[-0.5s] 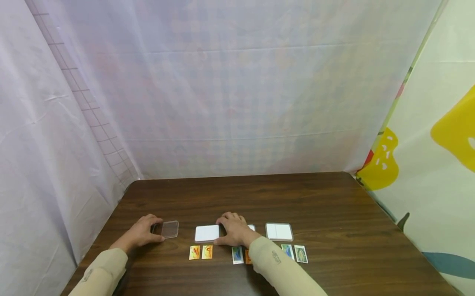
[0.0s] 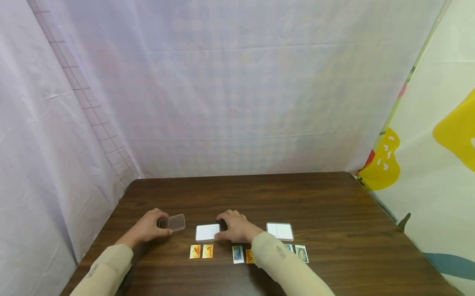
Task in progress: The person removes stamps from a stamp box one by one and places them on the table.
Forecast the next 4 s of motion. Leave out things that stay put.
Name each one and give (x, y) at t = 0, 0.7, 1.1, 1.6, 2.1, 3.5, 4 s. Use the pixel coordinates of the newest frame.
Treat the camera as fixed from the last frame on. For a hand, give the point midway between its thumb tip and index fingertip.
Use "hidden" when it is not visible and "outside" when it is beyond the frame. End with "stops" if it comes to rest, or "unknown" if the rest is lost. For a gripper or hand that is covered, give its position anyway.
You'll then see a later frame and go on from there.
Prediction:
clear plastic box lid: (172, 223) (200, 219) (207, 223) (208, 228) stops
left hand: (179, 223) (205, 220) (212, 224) (211, 227) (211, 229) (212, 231) (212, 226)

